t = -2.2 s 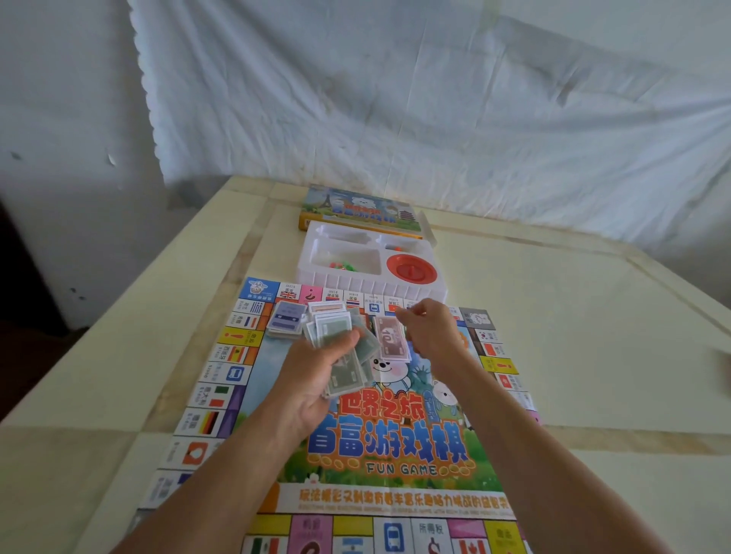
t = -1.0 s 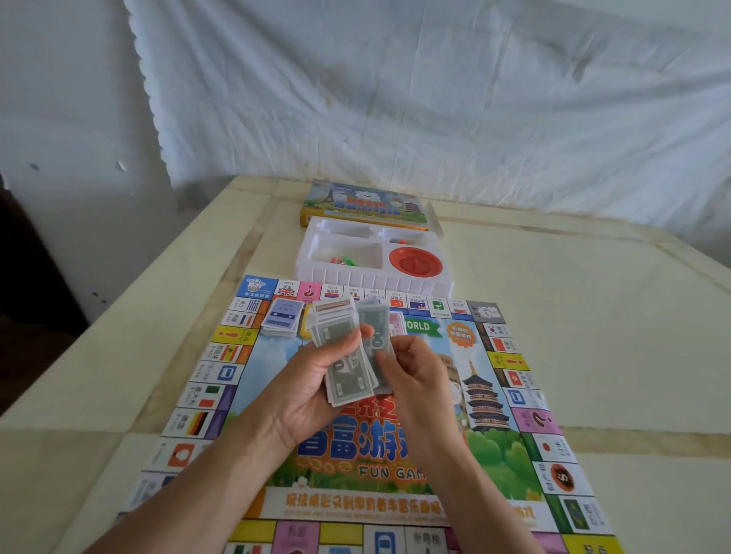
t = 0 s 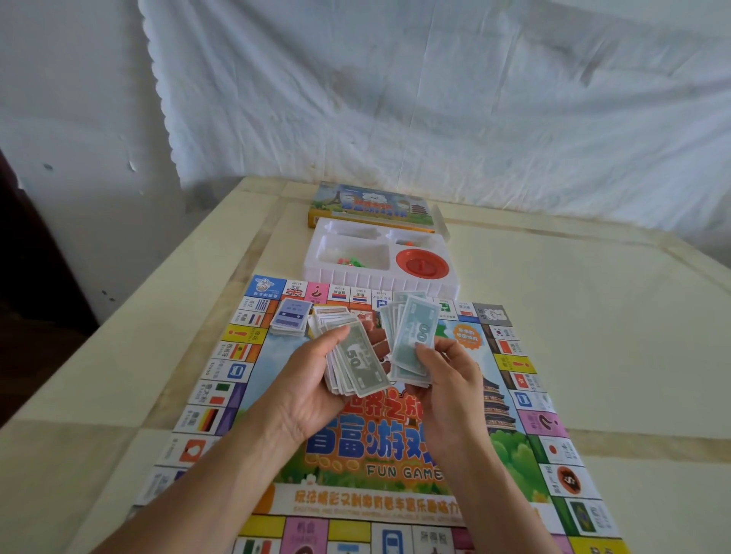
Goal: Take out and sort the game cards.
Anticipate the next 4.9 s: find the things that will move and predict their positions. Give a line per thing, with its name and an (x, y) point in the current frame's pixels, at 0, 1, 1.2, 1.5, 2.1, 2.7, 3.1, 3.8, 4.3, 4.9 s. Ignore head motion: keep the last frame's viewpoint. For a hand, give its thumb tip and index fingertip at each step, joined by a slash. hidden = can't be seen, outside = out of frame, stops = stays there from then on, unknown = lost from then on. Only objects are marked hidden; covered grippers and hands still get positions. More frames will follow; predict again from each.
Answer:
mixed stack of play money: (352, 356) (357, 362) (357, 359) (346, 358) (343, 352) (348, 352) (332, 335) (340, 373) (354, 385) (350, 380)
stack of green play money: (361, 359) (374, 366) (392, 357) (389, 360) (392, 354) (399, 354) (384, 408) (397, 404) (401, 407) (421, 385)
left hand: (352, 328)/(373, 327) (374, 333)/(390, 337) (377, 355)/(392, 338) (373, 348)/(381, 340) (360, 333)/(380, 325) (372, 350)/(385, 338) (338, 333)/(345, 323) (346, 375)/(351, 362) (357, 380)/(361, 365) (360, 375)/(368, 366)
right hand: (414, 346)/(416, 346) (376, 361)/(387, 366) (388, 352)/(394, 359) (386, 361)/(385, 358) (387, 360)/(381, 351) (396, 356)/(385, 343) (410, 418)/(399, 394) (413, 400)/(415, 406) (414, 398)/(410, 404) (416, 389)/(411, 399)

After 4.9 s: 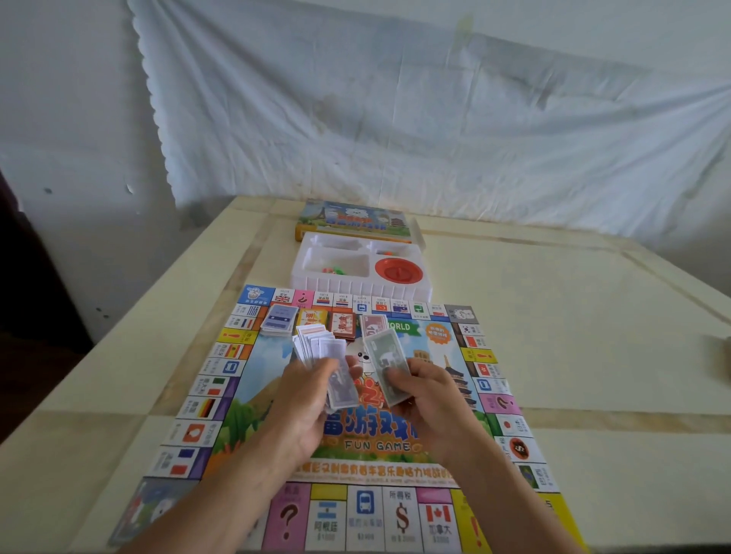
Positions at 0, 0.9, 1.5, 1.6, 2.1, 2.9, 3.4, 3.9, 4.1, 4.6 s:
mixed stack of play money: (330, 368) (342, 355) (323, 333) (321, 336) (322, 338) (323, 339) (329, 336) (336, 340) (332, 339) (337, 347)
stack of green play money: (388, 367) (384, 360) (409, 333) stops
left hand: (338, 363)/(345, 356) (352, 347)/(368, 347) (334, 329)/(340, 323) (333, 330)/(338, 323) (333, 331)/(339, 322) (337, 333)/(345, 329) (341, 326)/(361, 320) (333, 320)/(362, 319) (338, 314)/(362, 315) (339, 324)/(366, 321)
right hand: (386, 373)/(380, 380) (388, 354)/(381, 360) (418, 334)/(422, 334) (418, 334)/(421, 334) (426, 332)/(422, 333) (422, 329)/(420, 329) (342, 338)/(345, 344) (355, 331)/(337, 335) (361, 330)/(349, 340) (359, 329)/(344, 320)

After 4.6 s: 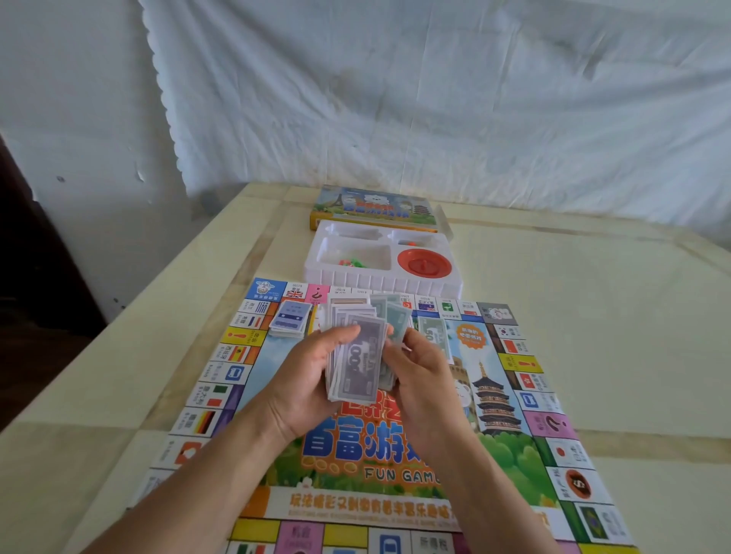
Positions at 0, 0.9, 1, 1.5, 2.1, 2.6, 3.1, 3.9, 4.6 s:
mixed stack of play money: (356, 355) (326, 345) (322, 342) (318, 315) (327, 375) (338, 375) (343, 375) (351, 378) (352, 377)
stack of light blue play money: (393, 335) (395, 334) (383, 343) (358, 402) (383, 410) (388, 409) (387, 409) (385, 409) (400, 382)
left hand: (358, 328)/(391, 325) (346, 318)/(358, 316) (347, 320)/(355, 326) (325, 331)/(342, 319) (344, 374)/(352, 365) (354, 373)/(372, 372) (357, 372)/(369, 366) (360, 374)/(382, 380) (397, 386)/(384, 388)
right hand: (382, 335)/(364, 323) (397, 335)/(380, 317) (399, 341)/(381, 347) (387, 396)/(376, 382) (396, 412)/(391, 409) (410, 416)/(401, 382) (408, 400)/(391, 395) (406, 402)/(397, 404) (392, 394)/(384, 391)

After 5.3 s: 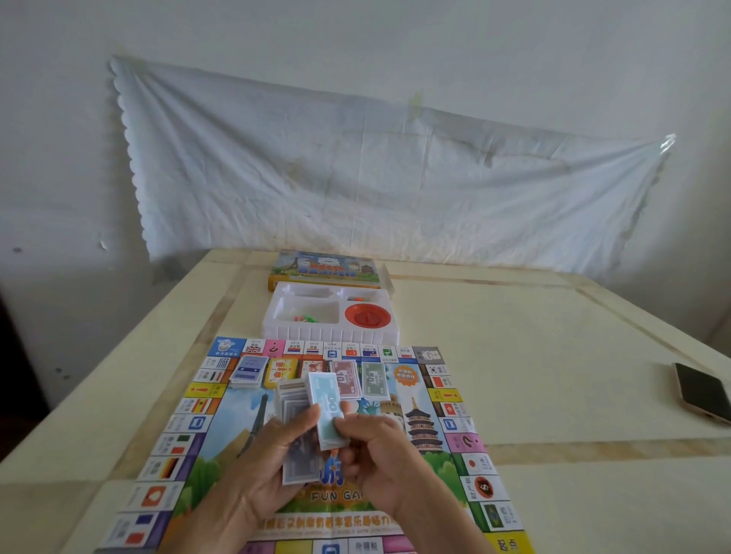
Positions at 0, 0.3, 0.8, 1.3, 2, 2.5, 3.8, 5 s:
mixed stack of play money: (297, 432) (299, 431) (304, 437) (299, 427) (285, 408) (284, 409) (290, 385) (285, 385)
stack of light blue play money: (327, 410) (330, 415) (335, 419) (332, 408) (410, 378) (405, 382) (394, 382) (394, 382)
purple-topped bunch of play money: hidden hidden hidden hidden hidden hidden (320, 382) (335, 382)
left hand: (322, 411)/(342, 403) (325, 409)/(336, 399) (337, 438)/(351, 413) (328, 408)/(343, 402) (310, 393)/(315, 386) (309, 389)/(312, 383) (298, 382)/(307, 379) (287, 383)/(298, 371)
right hand: (330, 428)/(329, 432) (305, 461)/(324, 363) (310, 470)/(322, 370) (340, 420)/(340, 417) (418, 392)/(422, 385) (419, 390)/(417, 381) (308, 388)/(310, 390) (322, 383)/(318, 370)

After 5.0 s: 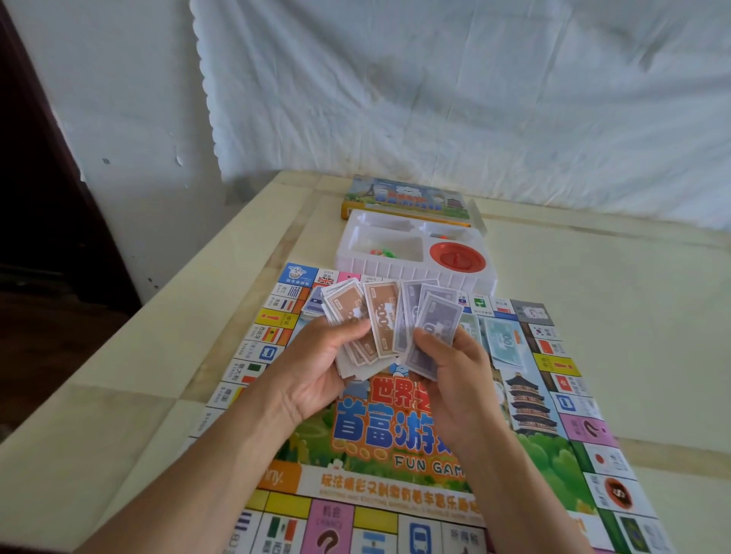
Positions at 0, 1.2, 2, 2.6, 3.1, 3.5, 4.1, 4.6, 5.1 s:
mixed stack of play money: (368, 328) (363, 337) (364, 339) (363, 343) (348, 353) (354, 331) (361, 331) (365, 331) (359, 335)
purple-topped bunch of play money: (431, 332) (417, 341) (424, 334) (432, 331) (421, 330) (421, 333) (405, 338) stops
left hand: (372, 326)/(384, 312) (379, 334)/(381, 326) (377, 330)/(385, 319) (373, 328)/(381, 315) (371, 304)/(385, 322) (361, 328)/(368, 313) (364, 325)/(380, 313) stops
right hand: (413, 331)/(410, 315) (399, 339)/(395, 329) (404, 334)/(399, 325) (413, 330)/(412, 317) (405, 329)/(404, 308) (419, 332)/(426, 285) (375, 338)/(375, 335) (382, 338)/(379, 337) (382, 331)/(373, 341)

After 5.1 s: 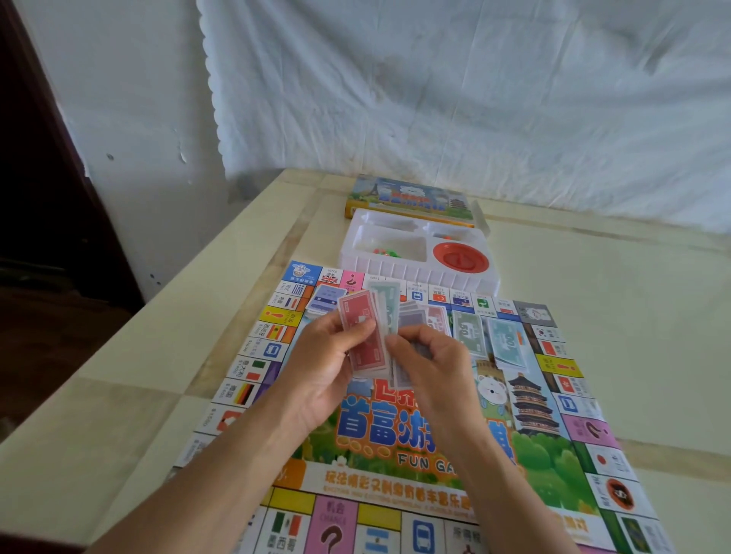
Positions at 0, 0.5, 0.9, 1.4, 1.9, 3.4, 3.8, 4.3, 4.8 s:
mixed stack of play money: (363, 334) (373, 341) (367, 337) (374, 339) (376, 337) (366, 332) (376, 333) (381, 331) (383, 333)
purple-topped bunch of play money: (410, 339) (408, 324) (403, 324) hidden hidden hidden hidden hidden hidden
single light blue play banknote: (386, 314) (391, 324) (384, 318) (399, 314) (421, 309) (505, 337) (507, 338) stops
left hand: (373, 323)/(383, 311) (387, 328)/(406, 321) (378, 324)/(400, 314) (376, 323)/(396, 318) (376, 321)/(396, 318) (366, 318)/(382, 310) (375, 322)/(392, 315) (380, 322)/(402, 317) (379, 321)/(400, 317)
right hand: (387, 330)/(378, 340) (391, 334)/(371, 348) (394, 321)/(379, 342) (403, 326)/(387, 336) (407, 328)/(419, 344) (516, 344)/(521, 341) (453, 321)/(454, 327) (407, 333)/(404, 336) (414, 334)/(407, 343)

